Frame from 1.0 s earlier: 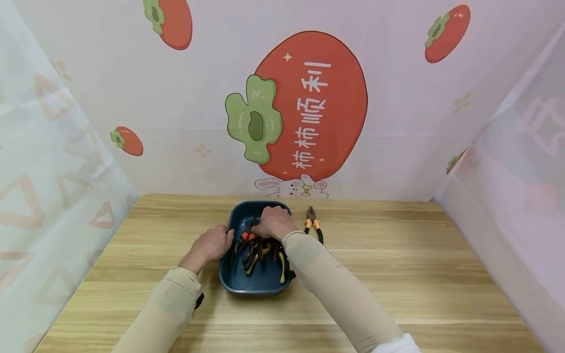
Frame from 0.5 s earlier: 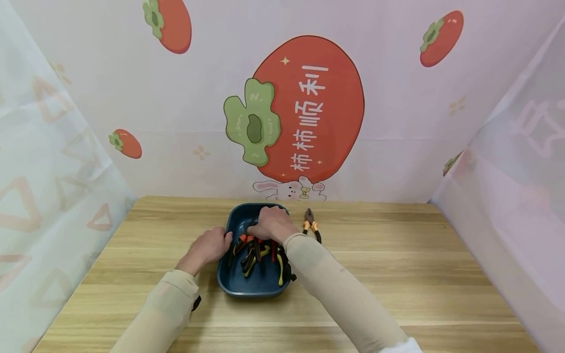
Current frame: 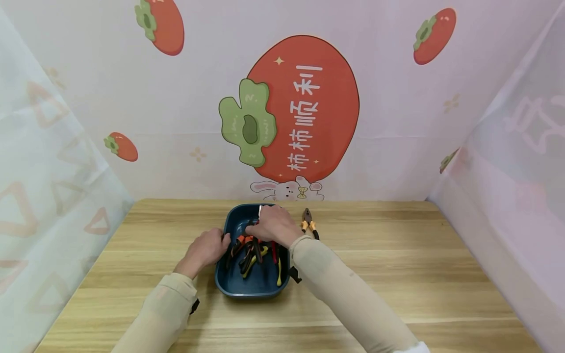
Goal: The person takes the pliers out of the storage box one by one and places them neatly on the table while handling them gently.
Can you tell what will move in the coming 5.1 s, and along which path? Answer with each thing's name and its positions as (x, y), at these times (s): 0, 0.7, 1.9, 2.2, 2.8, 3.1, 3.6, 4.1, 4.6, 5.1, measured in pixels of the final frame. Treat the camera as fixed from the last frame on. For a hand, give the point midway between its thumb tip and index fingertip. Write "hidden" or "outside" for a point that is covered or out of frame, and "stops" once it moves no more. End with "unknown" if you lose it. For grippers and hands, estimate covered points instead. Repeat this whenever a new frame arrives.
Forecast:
red and black combination pliers: (267, 233) (271, 230) (303, 225) (309, 225) (321, 223) (325, 223) (329, 222) stops
right hand: (250, 232) (259, 233) (293, 227) (298, 227) (310, 225) (312, 225) (319, 224) (323, 225) stops

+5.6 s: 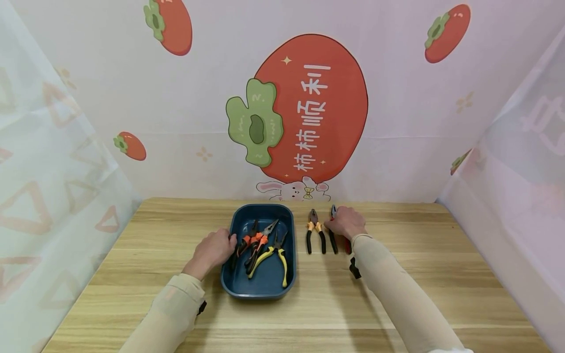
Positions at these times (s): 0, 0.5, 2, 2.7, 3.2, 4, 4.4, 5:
right hand: (330, 227) (329, 228) (327, 228) (313, 230) (299, 229) (274, 229) (264, 229) (254, 232)

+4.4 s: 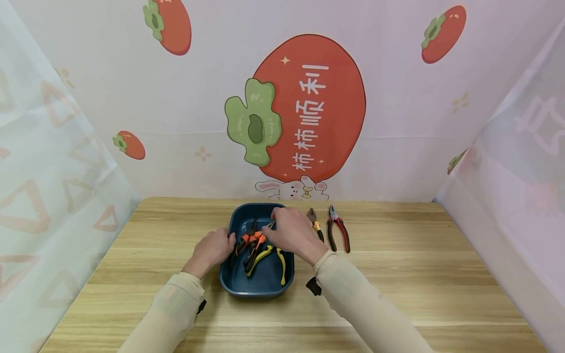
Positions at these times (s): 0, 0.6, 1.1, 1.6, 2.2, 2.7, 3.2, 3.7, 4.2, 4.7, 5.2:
black long-nose pliers with red collars: (245, 241) (245, 241) (245, 241) (245, 241) (245, 241) (244, 242) (244, 243) (244, 243) (244, 243) (250, 240) (260, 228)
right hand: (263, 227) (253, 230) (251, 231) (248, 232) (246, 233) (244, 235) (242, 236) (240, 236) (241, 236) (244, 232) (253, 226)

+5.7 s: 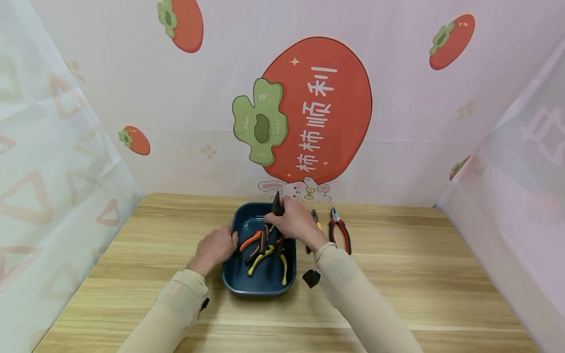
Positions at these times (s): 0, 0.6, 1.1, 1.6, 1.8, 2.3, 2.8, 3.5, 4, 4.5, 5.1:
black long-nose pliers with red collars: (275, 222) (286, 221) (303, 220) (321, 221) (327, 222) (341, 224) (356, 226) (366, 227) stops
right hand: (267, 217) (278, 213) (296, 212) (315, 211) (321, 211) (334, 215) (348, 216) (356, 219) stops

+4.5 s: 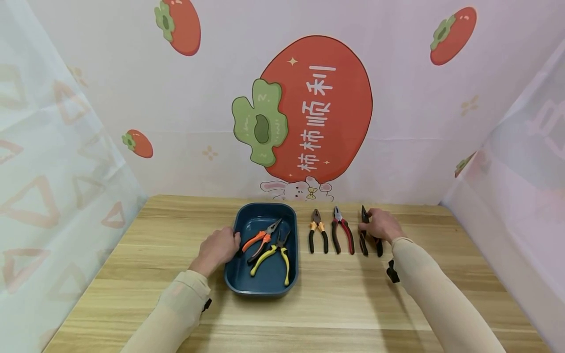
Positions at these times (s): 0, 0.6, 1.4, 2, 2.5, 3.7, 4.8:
right hand: (361, 222) (359, 222) (358, 222) (360, 225) (361, 222) (318, 217) (273, 212)

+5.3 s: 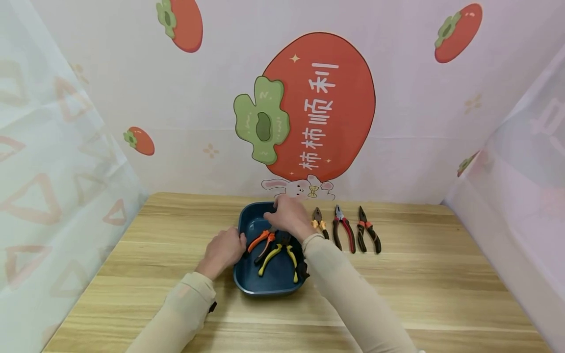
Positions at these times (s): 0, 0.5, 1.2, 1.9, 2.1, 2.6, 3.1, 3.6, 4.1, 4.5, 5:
right hand: (265, 212) (262, 222) (259, 232) (259, 230) (259, 230) (258, 231) (257, 230) (258, 228) (262, 223) (263, 221) (262, 226)

